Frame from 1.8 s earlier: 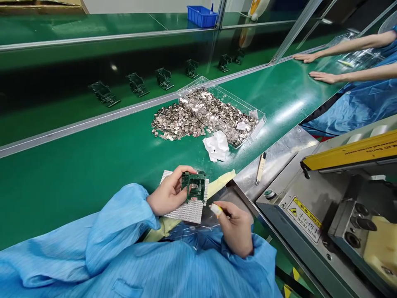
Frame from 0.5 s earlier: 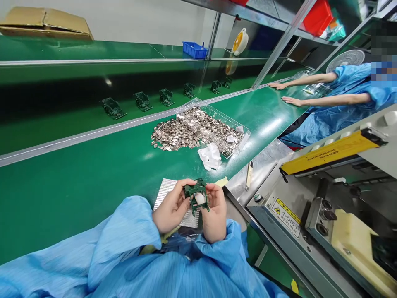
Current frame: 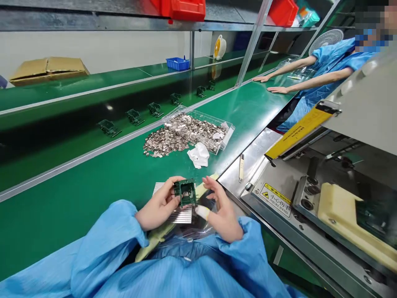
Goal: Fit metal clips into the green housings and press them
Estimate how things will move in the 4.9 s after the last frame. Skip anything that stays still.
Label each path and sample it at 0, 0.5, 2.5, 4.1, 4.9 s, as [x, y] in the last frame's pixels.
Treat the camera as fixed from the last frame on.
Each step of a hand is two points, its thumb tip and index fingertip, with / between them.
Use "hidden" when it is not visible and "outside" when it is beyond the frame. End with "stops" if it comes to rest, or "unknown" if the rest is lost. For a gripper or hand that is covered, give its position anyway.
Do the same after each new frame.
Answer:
green plastic housing: [185, 193] outside hidden hidden hidden
green plastic housing: [374, 220] outside [70, 145] [73, 137] [73, 137]
green plastic housing: hidden hidden hidden [103, 183] [172, 190]
small metal clip: hidden hidden hidden [188, 166] [189, 196]
left hand: [188, 196]/[189, 183] [388, 247]/outside [89, 145]/[58, 142] [109, 184]/[92, 171] [173, 198]/[169, 181]
right hand: [196, 205]/[203, 180] outside [209, 179]/[205, 174] [186, 163]/[190, 163] [193, 196]/[192, 196]

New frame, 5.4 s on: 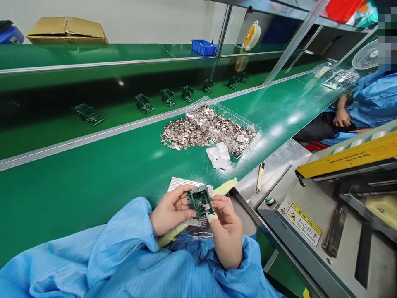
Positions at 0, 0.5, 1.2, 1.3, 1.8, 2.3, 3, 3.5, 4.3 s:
green plastic housing: [200, 201] [201, 209] [202, 211] [203, 211] [202, 211] [198, 211] [199, 220] [202, 190] [206, 192]
left hand: [198, 216]/[196, 190] [197, 216]/[200, 196] [196, 212]/[200, 198] [196, 212]/[201, 199] [197, 213]/[202, 201] [196, 213]/[197, 201] [200, 224]/[201, 208] [206, 196]/[200, 180] [208, 197]/[208, 182]
right hand: [208, 211]/[208, 208] [206, 214]/[206, 212] [205, 214]/[205, 214] [204, 214]/[205, 214] [205, 215]/[207, 215] [202, 215]/[205, 213] [202, 224]/[214, 226] [215, 214]/[209, 219] [207, 214]/[203, 222]

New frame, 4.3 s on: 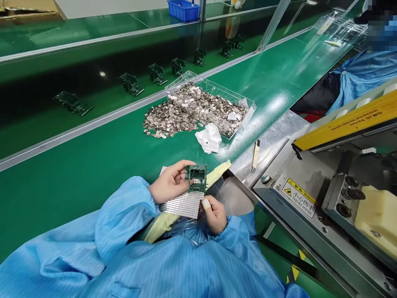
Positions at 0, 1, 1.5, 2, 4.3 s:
green plastic housing: [196, 178] [197, 183] [197, 186] [322, 284] outside
left hand: [197, 183]/[197, 168] [194, 187]/[194, 171] [193, 188]/[196, 174] [251, 220]/[266, 187] unknown
right hand: [201, 199]/[199, 207] [199, 186]/[197, 185] [199, 189]/[209, 181] outside/[336, 257] [285, 289]/[275, 291]

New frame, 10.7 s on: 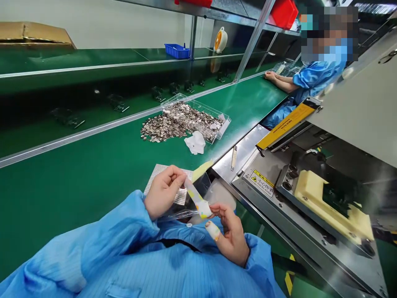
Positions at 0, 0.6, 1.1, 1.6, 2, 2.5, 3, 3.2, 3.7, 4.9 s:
patterned white finger tape: [197, 198] [180, 192] [166, 188] [184, 188] [179, 204] [179, 204] [183, 210] [186, 204] [192, 206] [219, 184]
right hand: [207, 223]/[209, 209] [196, 224]/[201, 204] [196, 211]/[195, 196] [191, 215]/[196, 180] [189, 210]/[189, 175] [181, 211]/[173, 183] [187, 210]/[182, 189] [187, 208]/[182, 188] [190, 201]/[184, 193] [229, 179]/[221, 176]

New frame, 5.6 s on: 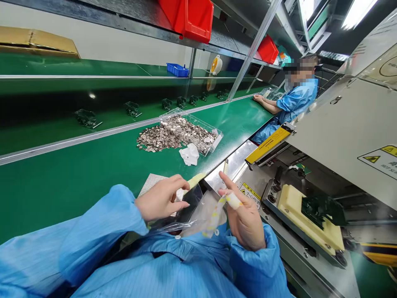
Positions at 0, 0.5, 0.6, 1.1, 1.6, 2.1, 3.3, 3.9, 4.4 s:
patterned white finger tape: [215, 215] [206, 203] [203, 203] [205, 207] [203, 207] [193, 204] [191, 190] [184, 204] [199, 193]
left hand: [189, 200]/[191, 192] [213, 192]/[208, 210] [212, 191]/[204, 210] [208, 211]/[205, 225] [209, 218]/[213, 213] [192, 227]/[206, 244] [200, 183]/[201, 195] [184, 217]/[196, 215] [186, 213]/[193, 212]
right hand: [226, 195]/[219, 192] [208, 213]/[199, 208] [204, 217]/[195, 212] [203, 217]/[194, 215] [209, 210]/[197, 207] [233, 205]/[196, 211] [188, 212]/[183, 200] [190, 221]/[182, 193] [195, 199]/[189, 192]

